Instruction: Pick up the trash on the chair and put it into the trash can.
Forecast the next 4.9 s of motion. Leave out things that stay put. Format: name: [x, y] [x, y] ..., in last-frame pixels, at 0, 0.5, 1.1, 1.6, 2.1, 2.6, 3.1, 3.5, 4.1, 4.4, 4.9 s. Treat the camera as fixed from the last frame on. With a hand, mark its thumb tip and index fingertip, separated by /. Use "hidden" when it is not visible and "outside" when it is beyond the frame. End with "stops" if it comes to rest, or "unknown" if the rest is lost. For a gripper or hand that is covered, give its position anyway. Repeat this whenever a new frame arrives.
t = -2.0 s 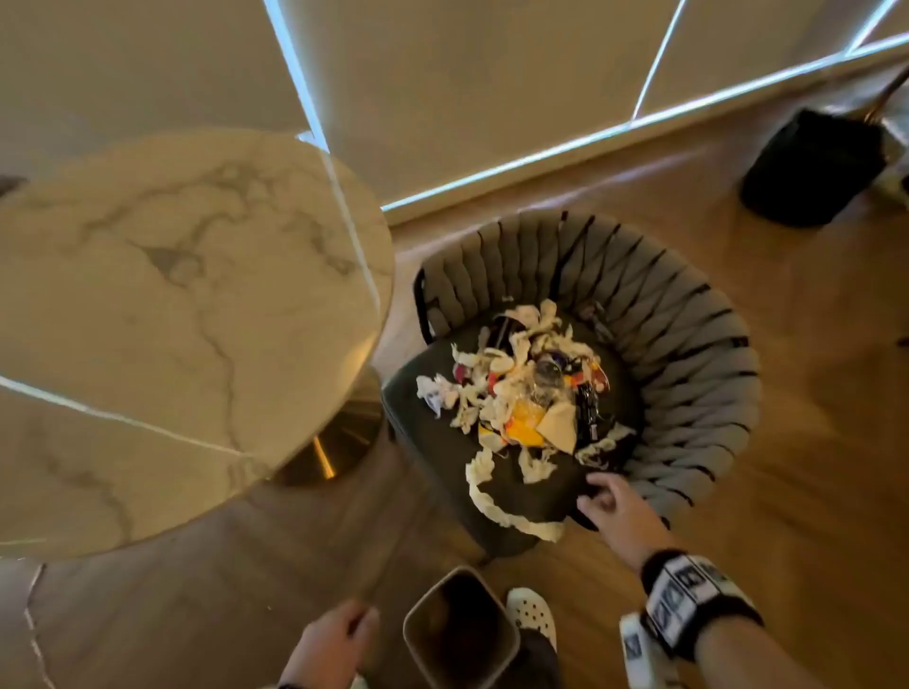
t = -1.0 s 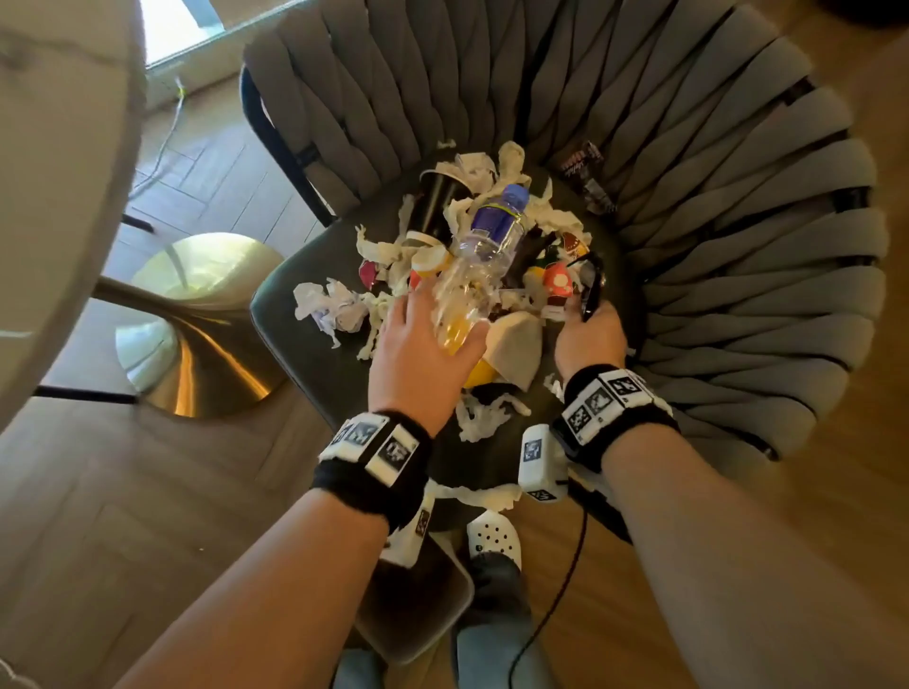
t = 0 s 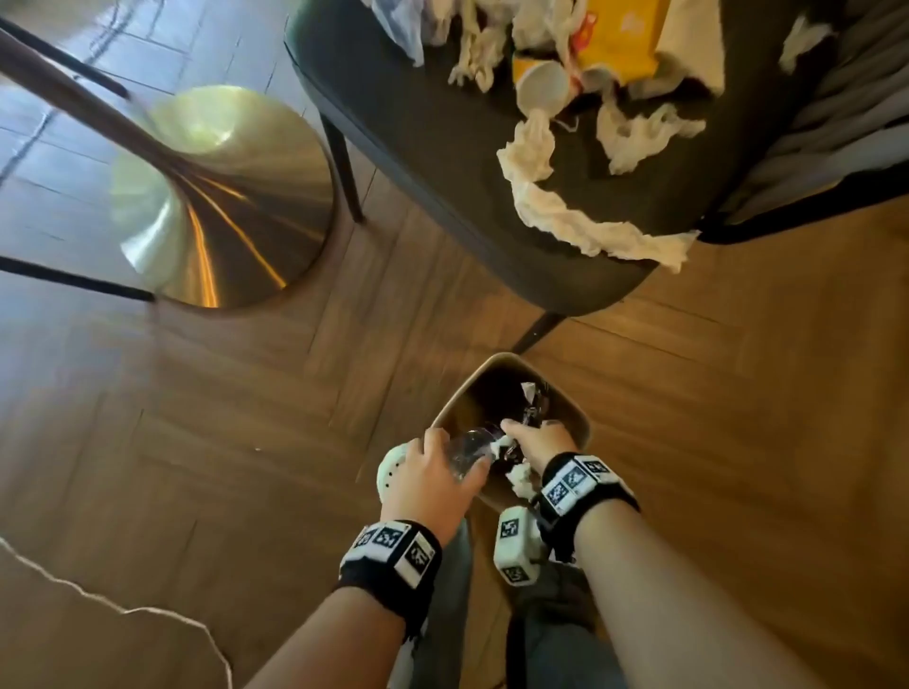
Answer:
clear plastic bottle: [472, 449] hidden hidden hidden hidden [498, 385] stops
long twisted tissue: [561, 220] [561, 220] [606, 179] [587, 135] [567, 87] [486, 444] [495, 428] stops
small crumpled tissue: [639, 134] [639, 134] [744, 63] [747, 57] outside [639, 416] hidden hidden hidden hidden hidden
yellow food carton: [621, 35] [621, 35] [621, 35] [623, 14] outside [529, 437] hidden hidden hidden hidden hidden
beige paper sleeve: [692, 45] [692, 45] [692, 45] [668, 71] outside [593, 451] hidden hidden hidden hidden hidden
crumpled white paper with tissue: [405, 21] [405, 21] [405, 21] [405, 21] [405, 21] [405, 21] [405, 21] [405, 21] [449, 17] outside [486, 35]
bunch of torn tissues: hidden hidden hidden [602, 31] [602, 31] [602, 31] [602, 31] [602, 31] [588, 22] outside outside
left hand: [486, 459]/[449, 438] [532, 298]/[518, 253] [545, 128]/[556, 76] [616, 108]/outside outside [511, 455]/[509, 428] [513, 460]/[481, 423] [477, 103]/[471, 102] [460, 39]/outside outside [454, 17]/outside
right hand: [502, 421]/[527, 433] [628, 255]/[627, 256] [764, 45]/[752, 22] [702, 16]/[728, 57] outside [610, 419]/[623, 401] [558, 424]/[557, 420] [637, 128]/[637, 133] [574, 51]/[609, 27] outside outside

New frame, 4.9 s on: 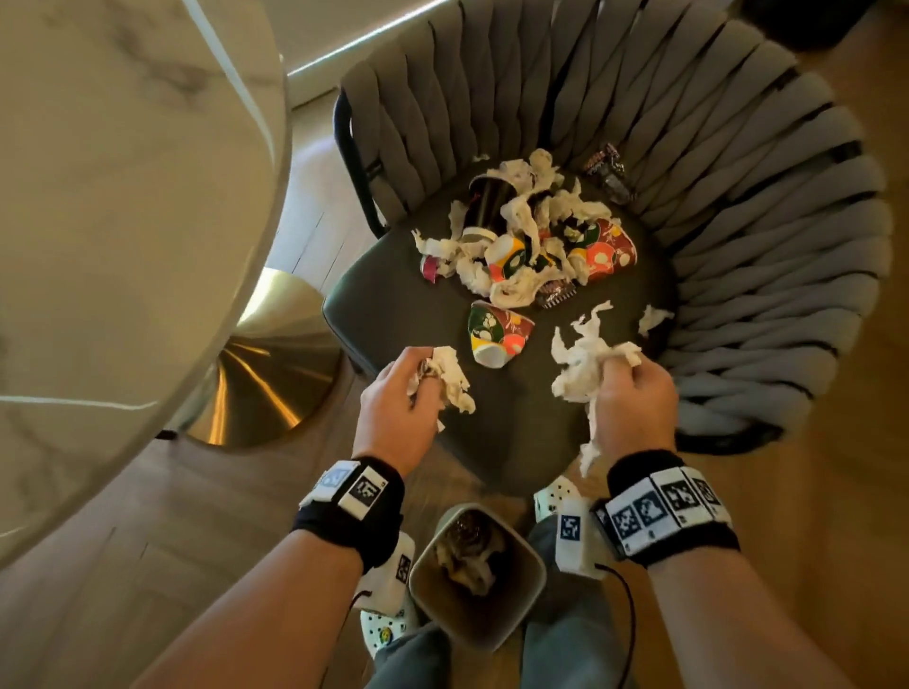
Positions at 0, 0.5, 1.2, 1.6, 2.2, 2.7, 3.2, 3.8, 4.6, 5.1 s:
crumpled white paper with tissue: [445, 378] [461, 620] [470, 606] hidden hidden hidden hidden hidden hidden hidden
bunch of torn tissues: [587, 367] [521, 603] [478, 570] [478, 570] [478, 570] [478, 570] hidden hidden hidden hidden
colourful crushed paper cup: [498, 334] [498, 334] [498, 334] [498, 334] [492, 339] [446, 383] [446, 600] [464, 611] hidden hidden
colourful crushed paper cup: [604, 249] [604, 249] [604, 249] [604, 249] [594, 250] [593, 318] [509, 593] [506, 568] stops
colourful crushed cup with plastic utensil: [506, 257] [506, 257] [506, 257] [506, 257] [506, 257] [506, 257] [506, 257] [506, 257] [497, 295] [478, 304]
striped SkyFlakes wrapper: [555, 293] [555, 293] [555, 293] [555, 293] [555, 293] [555, 293] [555, 293] [555, 293] [547, 291] [592, 290]
left hand: [427, 375]/[439, 356] [455, 626]/[454, 606] [451, 570]/[456, 572] [492, 367]/[478, 346] [487, 334]/[473, 338] [436, 372]/[425, 372] [443, 583]/[434, 579] [439, 538]/[443, 528] [502, 296]/[454, 286] [484, 301]/[470, 296]
right hand: [612, 361]/[596, 383] [537, 606]/[523, 629] [520, 568]/[513, 570] [567, 379]/[585, 369] [592, 230]/[598, 231] [608, 297]/[614, 291] [513, 592]/[515, 578] [520, 530]/[517, 536] [539, 292]/[555, 284] [588, 312]/[594, 300]

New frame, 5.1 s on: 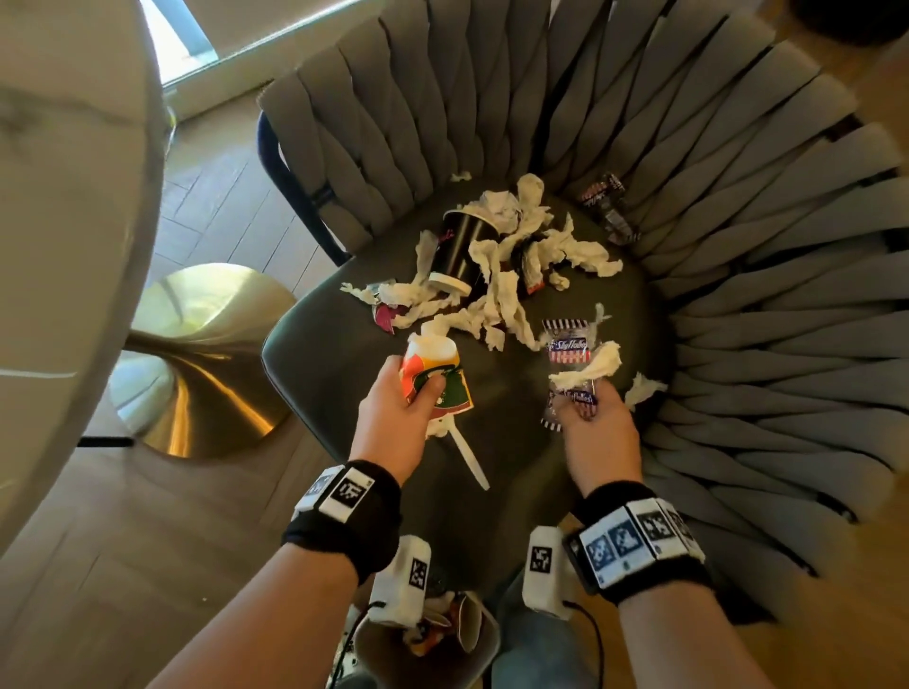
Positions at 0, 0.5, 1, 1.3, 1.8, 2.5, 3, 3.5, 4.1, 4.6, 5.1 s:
colourful crushed cup with plastic utensil: [433, 376] [428, 449] outside [421, 626] [443, 655] stops
striped SkyFlakes wrapper: [571, 367] [563, 476] outside [455, 664] hidden hidden hidden hidden hidden hidden hidden
torn tissue scrap: [643, 389] [643, 389] [643, 389] [643, 389] [643, 389] [594, 355] [570, 400] [537, 460] [461, 687] hidden hidden
pink wrapper with tissue: [385, 311] [385, 311] [385, 311] [385, 311] [385, 311] [390, 313] [410, 292] [422, 445] outside [412, 673] hidden
black cup lid: hidden hidden hidden hidden hidden hidden [495, 327] [435, 370] stops
tissue strip with red wrapper: [500, 305] [500, 305] [500, 305] [500, 305] [500, 305] [500, 305] [531, 328] [478, 387] stops
left hand: [439, 377]/[424, 366] [423, 486]/[410, 456] outside [417, 679]/[406, 669] [410, 659]/[411, 637] [412, 333]/[381, 281] [421, 320]/[411, 311] [395, 444]/[414, 450] outside/[402, 669] [413, 687]/[409, 673] [424, 476]/[428, 456]
right hand: [562, 396]/[573, 377] [558, 511]/[564, 482] outside [454, 687]/[459, 677] [490, 616]/[501, 598] [593, 360]/[593, 343] [524, 326]/[539, 305] [555, 401]/[553, 452] outside [459, 675]/[447, 685] [486, 468]/[499, 441]

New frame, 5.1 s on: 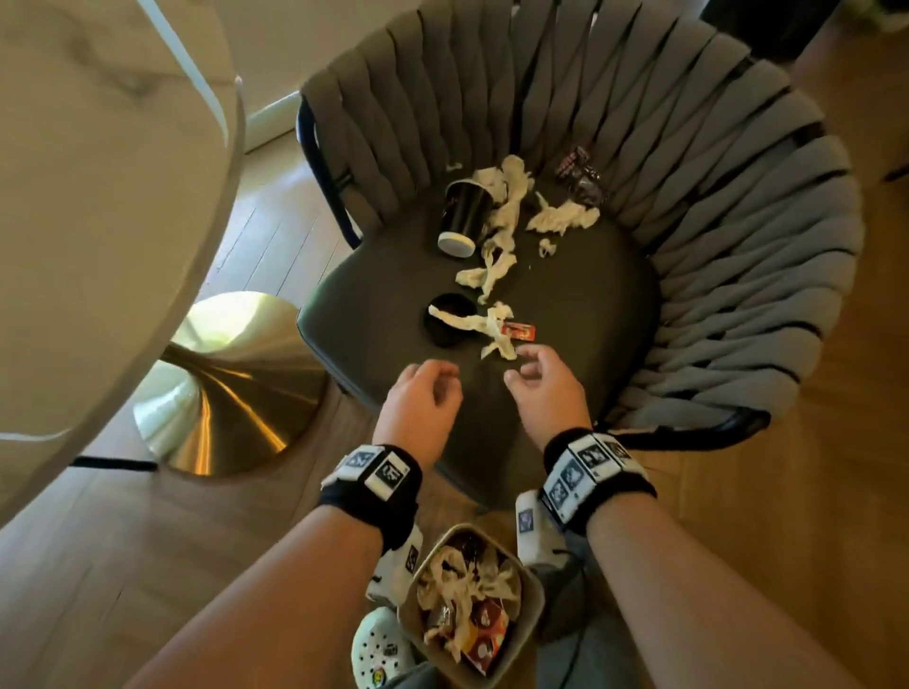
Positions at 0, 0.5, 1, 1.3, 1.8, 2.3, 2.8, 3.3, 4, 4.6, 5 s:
black cup lid: [452, 320] [462, 319] [537, 302] [511, 316] [462, 606] [481, 637] hidden hidden hidden hidden hidden
tissue strip with red wrapper: [491, 327] [510, 319] [590, 271] [581, 299] [510, 563] [470, 606] [470, 606] hidden hidden hidden hidden
twisted tissue piece: [486, 274] [486, 274] [516, 261] hidden hidden hidden hidden hidden hidden hidden hidden
flat crumpled tissue: [562, 216] [562, 216] [562, 216] [562, 216] [562, 216] [562, 216] [562, 216] [562, 216] [536, 271] [513, 429] [509, 610]
black paper cup: [463, 217] [463, 217] [463, 217] [463, 217] [463, 217] [463, 217] [463, 217] [463, 217] [460, 227] [437, 500] [462, 646]
left hand: [456, 380]/[457, 369] [451, 306]/[438, 295] [531, 281]/[518, 277] [498, 299]/[492, 309] [448, 582]/[451, 579] [470, 614]/[458, 587] [452, 489]/[453, 503] [440, 279]/[441, 285] [483, 229]/[436, 213] [460, 531]/[410, 465] [483, 681]/[433, 617]
right hand: [509, 373]/[516, 351] [527, 321]/[523, 318] [598, 286]/[587, 281] [589, 309]/[574, 305] [519, 571]/[509, 576] [492, 601]/[493, 591] [513, 477]/[506, 484] [537, 254]/[556, 240] [534, 257]/[542, 262] [505, 414]/[511, 454] [491, 614]/[499, 637]

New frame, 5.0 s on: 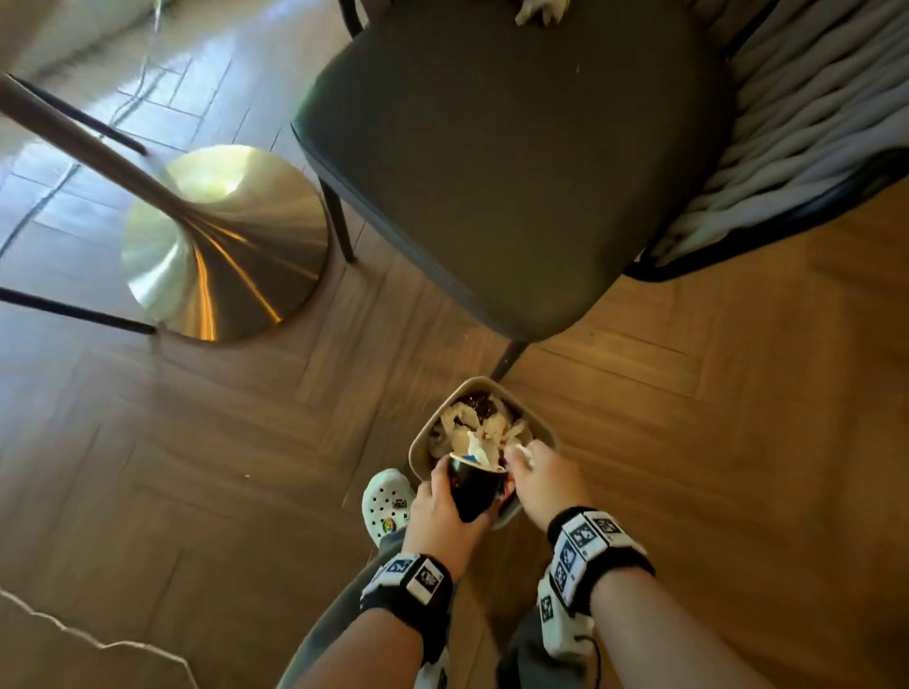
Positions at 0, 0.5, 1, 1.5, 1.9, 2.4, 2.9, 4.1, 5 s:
flat crumpled tissue: [524, 453] [508, 433] [508, 433] hidden hidden hidden hidden hidden hidden
black paper cup: [474, 483] [460, 459] [460, 459] hidden hidden hidden hidden hidden hidden
paper ball with tissue: [541, 10] [541, 10] [541, 10] outside [533, 36] [501, 117] [478, 422] [478, 480] [478, 480]
dark striped snack wrapper: outside outside outside outside outside outside [528, 348] hidden hidden
left hand: [499, 505]/[446, 452] [438, 447]/[435, 443] [471, 130]/[472, 142] outside outside [515, 53]/[492, 37] [470, 426]/[463, 401] unknown
right hand: [508, 447]/[516, 470] [529, 414]/[529, 445] [610, 17]/[603, 41] outside outside outside [526, 352]/[524, 357] unknown

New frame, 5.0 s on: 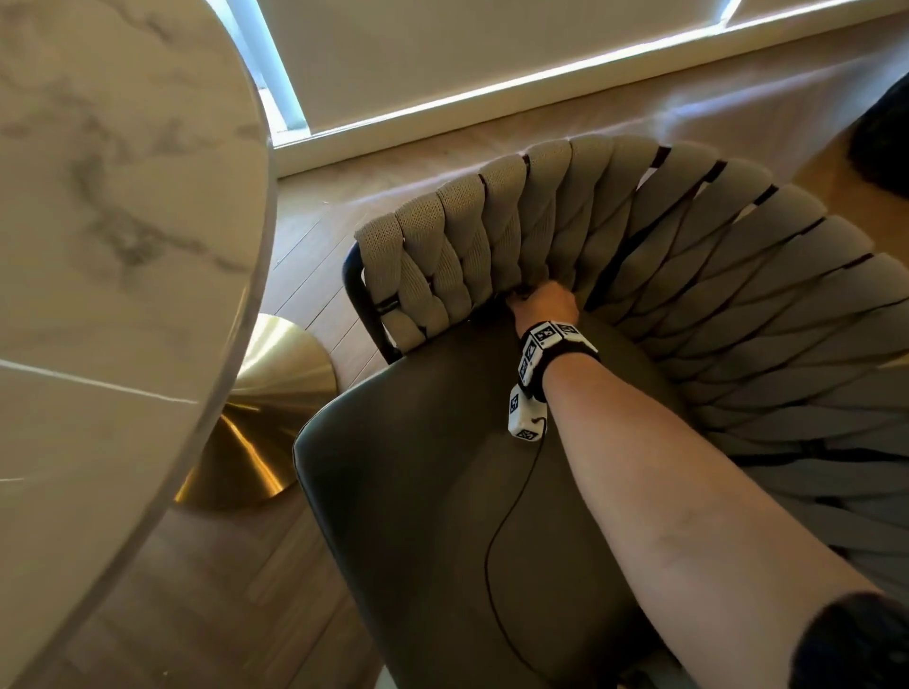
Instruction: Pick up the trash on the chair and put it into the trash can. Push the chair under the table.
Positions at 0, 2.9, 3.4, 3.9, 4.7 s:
grey woven-back chair: [582, 419] [582, 419] [582, 419] [582, 419] [571, 437]

